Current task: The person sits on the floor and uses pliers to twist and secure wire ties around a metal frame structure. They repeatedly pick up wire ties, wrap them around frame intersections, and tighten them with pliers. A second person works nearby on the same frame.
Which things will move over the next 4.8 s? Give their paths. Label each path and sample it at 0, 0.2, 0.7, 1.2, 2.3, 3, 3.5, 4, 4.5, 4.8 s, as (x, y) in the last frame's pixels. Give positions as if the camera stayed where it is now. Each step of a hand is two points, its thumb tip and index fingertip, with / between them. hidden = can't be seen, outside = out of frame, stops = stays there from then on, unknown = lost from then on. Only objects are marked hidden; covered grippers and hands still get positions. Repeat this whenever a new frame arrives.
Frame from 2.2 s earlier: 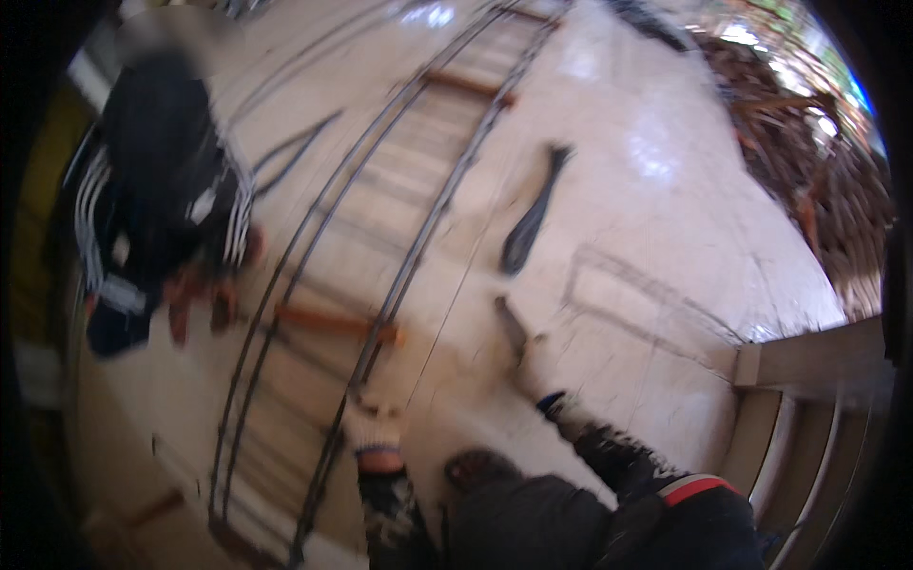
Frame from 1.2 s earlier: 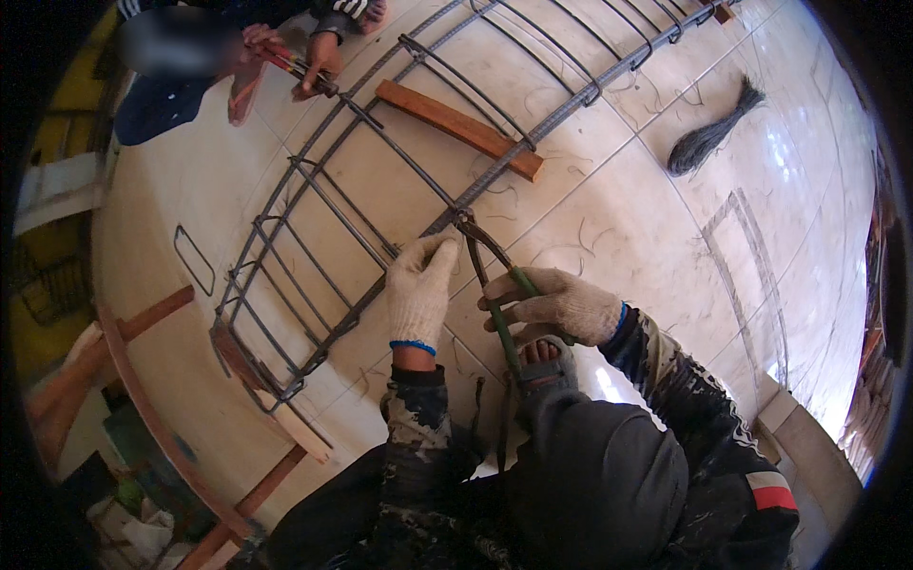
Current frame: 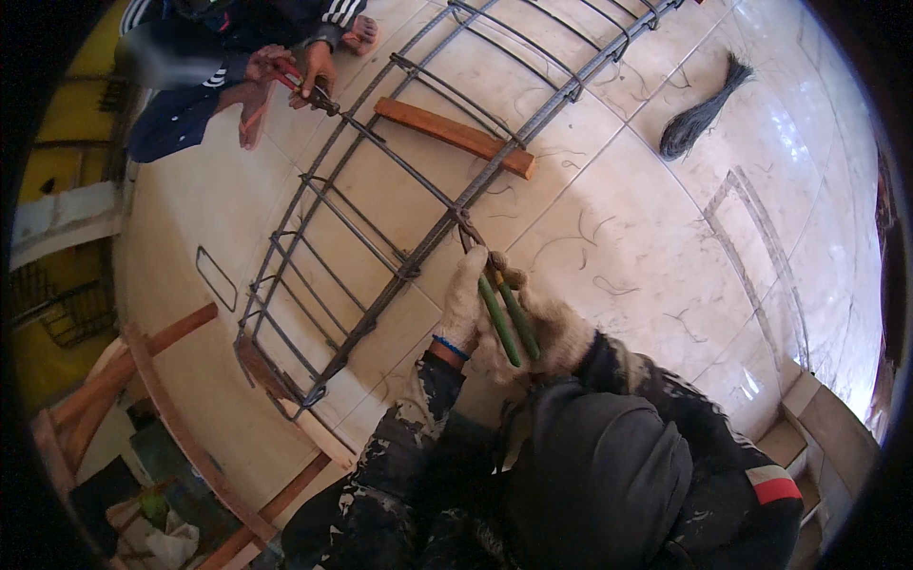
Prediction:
green-handled pliers: (494, 288) (496, 278) (501, 279) (498, 274) (501, 281) (509, 276) (501, 280) (580, 257) (551, 266) (551, 266)
left hand: (478, 245)/(506, 262) (471, 246)/(508, 258) (501, 262)/(514, 283) (498, 258)/(505, 273) (501, 247)/(507, 274) (517, 252)/(519, 268) (494, 253)/(515, 259) (561, 280)/(560, 284) (488, 225)/(448, 201) (471, 213)/(460, 223)
right hand: (522, 290)/(486, 298) (502, 292)/(484, 310) (518, 300)/(492, 306) (488, 321)/(487, 332) (502, 328)/(508, 319) (503, 321)/(511, 327) (510, 324)/(509, 295) (617, 297)/(627, 294) (516, 176)/(539, 162) (511, 180)/(527, 166)

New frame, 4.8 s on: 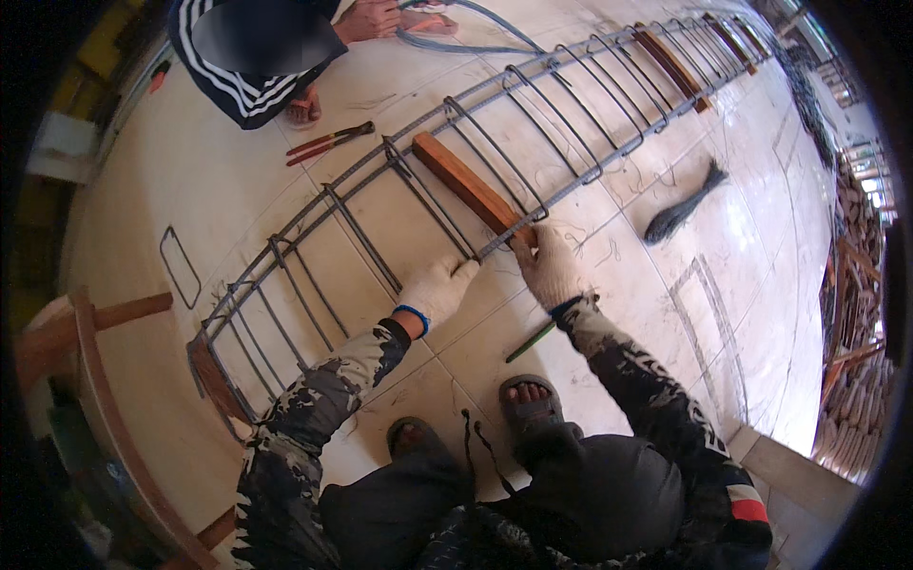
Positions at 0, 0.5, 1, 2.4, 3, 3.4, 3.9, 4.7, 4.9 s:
short wooden block: (472, 190) (469, 195) (481, 189) (455, 193) (447, 181) (399, 149) (422, 150) (341, 126) (341, 126)
left hand: (477, 264)/(457, 272) (468, 268)/(455, 275) (468, 269)/(453, 279) (442, 187)/(448, 188) (453, 175)/(444, 181) (390, 133)/(397, 137) (422, 133)/(420, 138) (414, 190)/(410, 186) (515, 287)/(501, 265)
right hand: (514, 241)/(529, 231) (507, 261)/(520, 243) (505, 267)/(521, 255) (494, 270)/(507, 247) (480, 265)/(494, 242) (507, 253)/(520, 237) (458, 229)/(459, 212) (497, 270)/(499, 247) (551, 337)/(601, 315)

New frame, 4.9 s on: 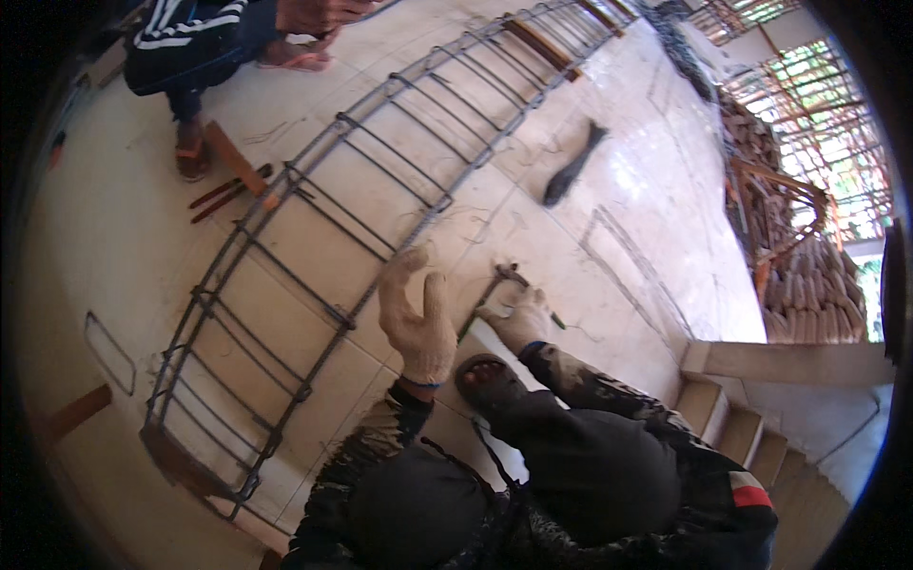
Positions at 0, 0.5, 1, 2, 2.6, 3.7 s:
green-handled pliers: (505, 294) (507, 289) (621, 237) (598, 229) stops
bundle of tie wires: (573, 167) (573, 167) (573, 167) (592, 150) (616, 142) (628, 117)
left hand: (437, 272)/(419, 256) (540, 387)/(533, 373) (473, 332)/(455, 315) (557, 224)/(535, 219) (576, 200)/(563, 194) (602, 157)/(595, 156)
right hand: (478, 318)/(518, 284) (527, 293)/(539, 285) (636, 225)/(644, 214) (564, 225)/(567, 227) (588, 186)/(586, 189) (602, 276)/(598, 273)

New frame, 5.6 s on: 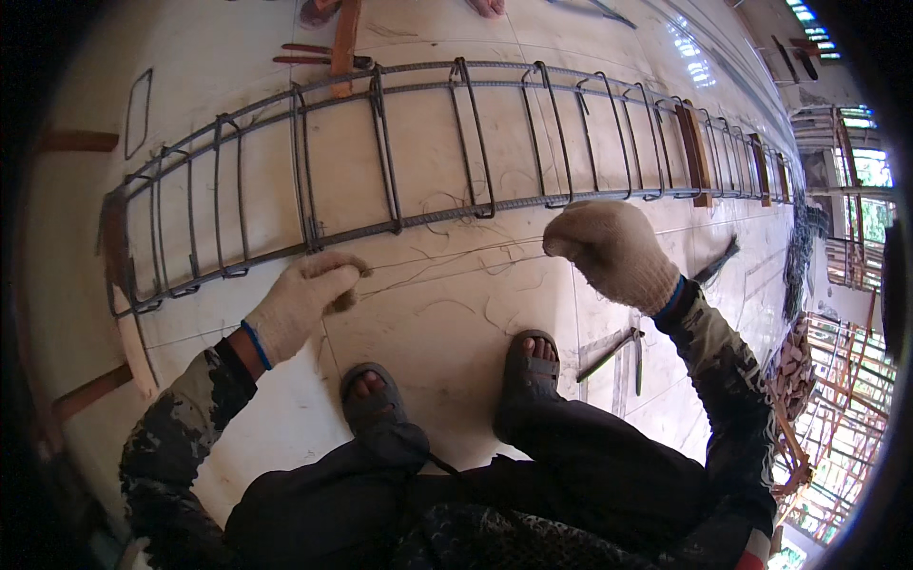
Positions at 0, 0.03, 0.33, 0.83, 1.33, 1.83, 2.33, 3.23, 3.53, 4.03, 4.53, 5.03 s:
thin wire tie: (454, 261) (452, 261) (481, 251) (479, 107) (484, 167) (515, 245) (467, 273) (456, 305) (444, 309) (436, 316) (414, 328) (462, 331)
left hand: (352, 280)/(362, 286) (348, 282)/(359, 287) (339, 270)/(320, 230) (510, 161)/(526, 174) (518, 200)/(533, 243) (482, 255)/(465, 296) (452, 288)/(445, 316) (393, 341)/(390, 342) (388, 329)/(384, 323) (385, 291)/(375, 296) (379, 313)/(386, 309) (417, 335)/(414, 332)
right hand: (559, 244)/(555, 245) (557, 241)/(555, 242) (545, 231)/(548, 227) (550, 96)/(527, 94) (556, 126)/(530, 109) (578, 180)/(561, 159) (497, 323)/(480, 239) (516, 300)/(511, 284) (508, 316)/(506, 306) (503, 335)/(493, 319) (478, 365)/(474, 368) (587, 321)/(614, 302)

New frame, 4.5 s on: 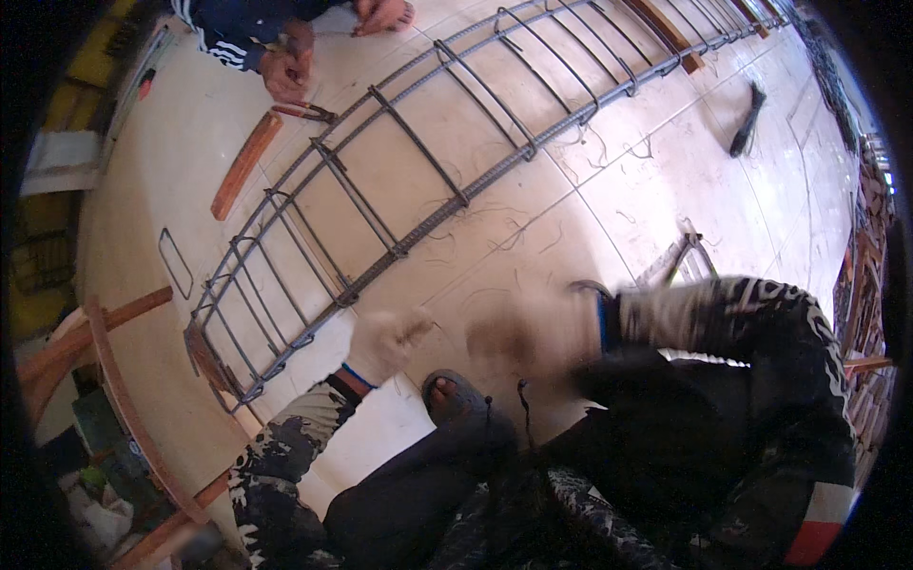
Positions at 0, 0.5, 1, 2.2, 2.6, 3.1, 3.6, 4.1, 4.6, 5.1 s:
thin wire tie: (451, 333) (504, 317) (480, 217) (471, 193) (481, 195) (476, 192) (473, 197) (458, 196) (463, 205) (464, 205)
left hand: (419, 332)/(423, 327) (461, 337)/(463, 334) (401, 179)/(398, 184) (469, 204)/(467, 198) (484, 198)/(472, 199) (471, 192)/(461, 192) (473, 200)/(467, 192) (464, 205)/(461, 196) (456, 183)/(451, 195) (448, 211)/(453, 220)
right hand: (521, 346)/(519, 349) (629, 259)/(647, 229) (527, 252)/(525, 265) (458, 170)/(461, 162) (464, 152)/(465, 142) (494, 216)/(472, 185) (482, 205)/(482, 204) (483, 200)/(471, 200) (470, 209)/(462, 221) (475, 194)/(472, 202)

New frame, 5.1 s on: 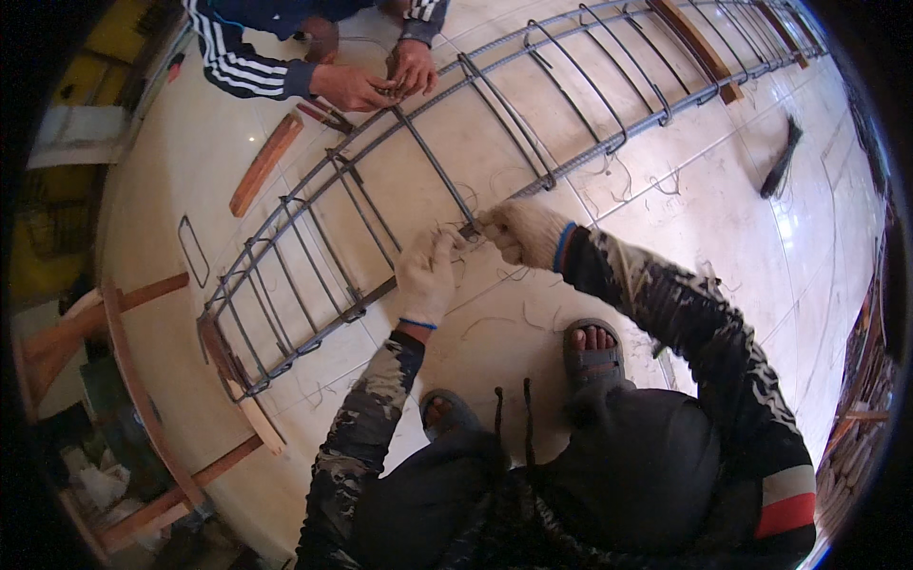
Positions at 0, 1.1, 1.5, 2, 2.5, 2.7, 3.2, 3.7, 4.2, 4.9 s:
green-handled pliers: (692, 311) (709, 322) (667, 363) (456, 335) (361, 332) (355, 331) (396, 332) (485, 288) (452, 304) (483, 294)
thin wire tie: (468, 234) (467, 233) (467, 233) (471, 230) (474, 234) (470, 233) (471, 233) (467, 231) (445, 236) (460, 232)
left hand: (450, 240)/(456, 249) (429, 250)/(432, 250) (519, 318)/(523, 334) (461, 245)/(438, 228) (473, 259)/(472, 257) (467, 257)/(469, 253) (473, 335)/(450, 338) (448, 341)/(463, 347) (455, 358)/(438, 366) (476, 357)/(473, 362)
right hand: (479, 223)/(476, 231) (683, 319)/(723, 306) (667, 347)/(659, 336) (557, 324)/(525, 312) (510, 292)/(480, 288) (503, 291)/(476, 282) (469, 251)/(457, 287) (437, 259)/(415, 273) (406, 257)/(396, 278) (426, 243)/(428, 263)

